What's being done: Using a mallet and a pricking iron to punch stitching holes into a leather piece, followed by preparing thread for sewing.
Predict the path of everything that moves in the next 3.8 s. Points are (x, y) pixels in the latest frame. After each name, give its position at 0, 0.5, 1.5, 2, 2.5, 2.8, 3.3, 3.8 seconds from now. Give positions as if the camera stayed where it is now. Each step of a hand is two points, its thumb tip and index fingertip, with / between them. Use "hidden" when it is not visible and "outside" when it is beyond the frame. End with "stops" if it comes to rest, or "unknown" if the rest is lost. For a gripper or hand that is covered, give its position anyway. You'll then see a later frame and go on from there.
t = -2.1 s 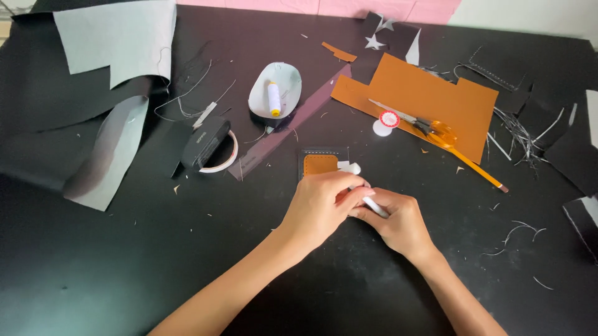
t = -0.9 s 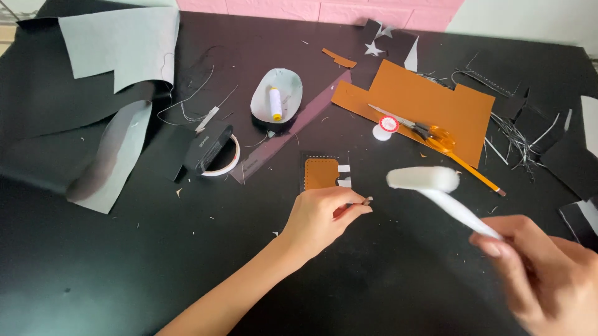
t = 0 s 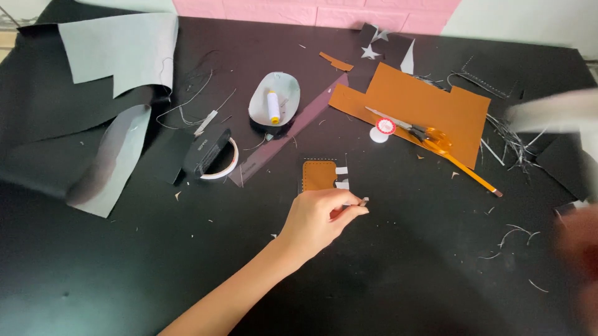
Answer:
white mallet: (575, 140) (542, 190) (439, 211) (436, 214) (434, 216) (429, 214) (418, 185) (418, 185)
left hand: (363, 209)/(364, 204) (362, 208)/(364, 204) (365, 214)/(361, 209) (366, 215)/(361, 212) (367, 218)/(362, 213) (366, 215)/(360, 212) (346, 218)/(354, 209) (330, 224)/(329, 228)
right hand: (509, 244)/(499, 238) (507, 237)/(495, 228) (461, 261)/(448, 252) (554, 233)/(564, 228) (470, 253)/(473, 255) (451, 247)/(451, 257) (400, 210)/(412, 181) (361, 211)/(362, 215)

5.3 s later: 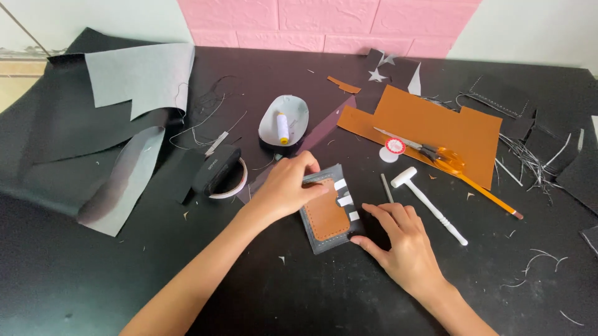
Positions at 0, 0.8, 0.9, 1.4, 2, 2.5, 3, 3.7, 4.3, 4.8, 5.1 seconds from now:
black and tan leather card holder: (329, 210) (335, 208) (338, 209) (340, 211) (342, 217) (337, 210) (339, 195) (341, 194) (350, 197) stops
left hand: (327, 188)/(317, 176) (313, 205)/(319, 192) (311, 207)/(317, 193) (311, 213)/(316, 198) (316, 217)/(316, 204) (307, 206)/(306, 197) (314, 216)/(311, 172) (313, 219)/(311, 174) (321, 221)/(318, 180) (316, 218)/(313, 181) (318, 217)/(312, 185)
right hand: (355, 240)/(365, 206) (360, 211)/(361, 212) (363, 211)/(362, 210) (375, 212)/(369, 209) (382, 205)/(371, 207) (374, 207)/(363, 204) (367, 222)/(365, 202) (370, 233)/(363, 200) (369, 216)/(369, 205) (368, 216)/(369, 202) (364, 217)/(366, 203)

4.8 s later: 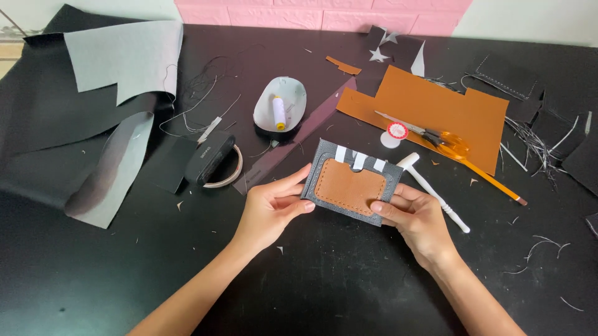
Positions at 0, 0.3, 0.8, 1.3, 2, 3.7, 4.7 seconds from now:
black and tan leather card holder: (350, 183) (349, 186) (346, 197) (339, 205) (340, 199) (328, 202) (328, 200)
left hand: (314, 206)/(311, 167) (316, 205)/(310, 172) (314, 208)/(317, 197) (326, 207)/(316, 214) (306, 201)/(307, 198) (334, 237)/(333, 219) (189, 152)/(178, 132)
right hand: (368, 204)/(369, 189) (364, 205)/(366, 190) (364, 205)/(360, 191) (370, 199)/(357, 195) (367, 208)/(360, 199) unknown

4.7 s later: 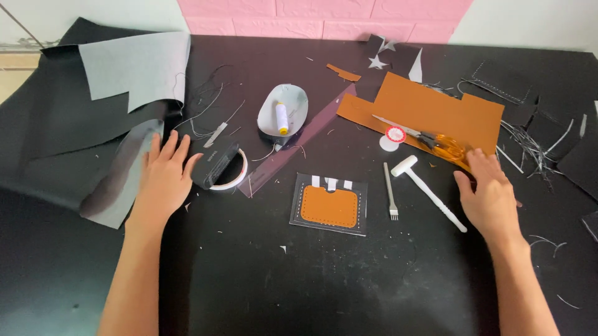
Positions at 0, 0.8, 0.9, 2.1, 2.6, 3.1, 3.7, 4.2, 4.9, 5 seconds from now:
thin black thread: hidden hidden hidden hidden hidden hidden (244, 81) (238, 62) (198, 35) (192, 25)
left hand: (196, 157)/(186, 138) (187, 143)/(189, 139) (183, 141)/(184, 140) unknown
right hand: (461, 175)/(468, 153) (416, 136)/(421, 130) (417, 134)/(423, 132) (437, 95)/(439, 85) (435, 104)/(439, 94) (437, 105)/(439, 93) (448, 101)/(446, 97) (462, 96)/(461, 93) (438, 97)/(437, 95) (427, 104)/(427, 102)

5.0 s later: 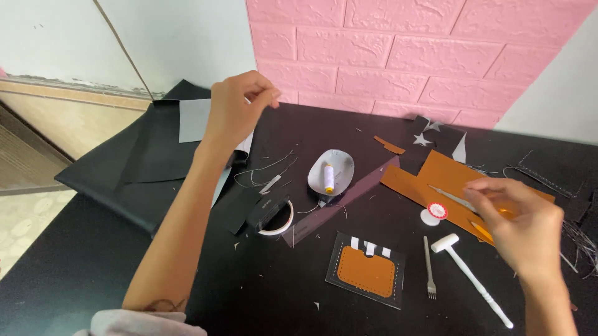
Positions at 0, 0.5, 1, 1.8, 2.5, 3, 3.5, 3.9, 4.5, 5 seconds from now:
thin black thread: (278, 107) (391, 193) (364, 167) (396, 194) (385, 197) (409, 210) (408, 233) (406, 230) (426, 224) (437, 236)
sewing needle: hidden hidden hidden hidden hidden hidden hidden hidden (410, 235) (433, 251)
left hand: (275, 91)/(275, 103) (396, 174)/(388, 183) (293, 119)/(294, 129) (390, 192)/(382, 199) (324, 183)/(317, 196) (386, 209)/(376, 218) (413, 230)/(430, 201) (398, 221)/(395, 224) (396, 228)/(398, 229) (419, 243)/(420, 243)
right hand: (471, 191)/(471, 189) (391, 222)/(386, 217) (448, 212)/(443, 213) (418, 241)/(417, 243) (457, 217)/(454, 210) (444, 222)/(442, 217) (408, 238)/(403, 232) (403, 240)/(401, 230) (468, 221)/(462, 198) (469, 228)/(461, 207)

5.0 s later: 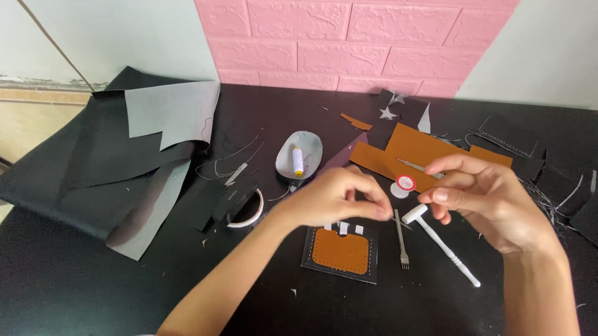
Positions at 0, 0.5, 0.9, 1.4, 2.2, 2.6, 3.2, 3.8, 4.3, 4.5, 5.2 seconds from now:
thin black thread: (406, 207) (404, 190) (389, 176) (388, 208) (394, 181) (416, 198) (446, 224) (452, 247) (456, 254) (458, 255) (458, 259)
sewing needle: (402, 223) (383, 196) (364, 171) (402, 201) (412, 175) (422, 193) (448, 217) (454, 246) (457, 251) stops
left hand: (388, 216)/(390, 217) (367, 192)/(369, 197) (350, 170)/(353, 175) (385, 201)/(390, 203) (385, 177)/(390, 184) (404, 203)/(402, 207) (431, 239)/(437, 227) (443, 260)/(443, 248) (450, 267)/(448, 256) stops
right hand: (435, 196)/(427, 176) (451, 188)/(445, 168) (446, 189)/(439, 169) (382, 222)/(374, 174) (417, 198)/(411, 191) (442, 194)/(438, 183) (468, 212)/(456, 207) (463, 238)/(461, 239) (475, 251)/(459, 243) stops

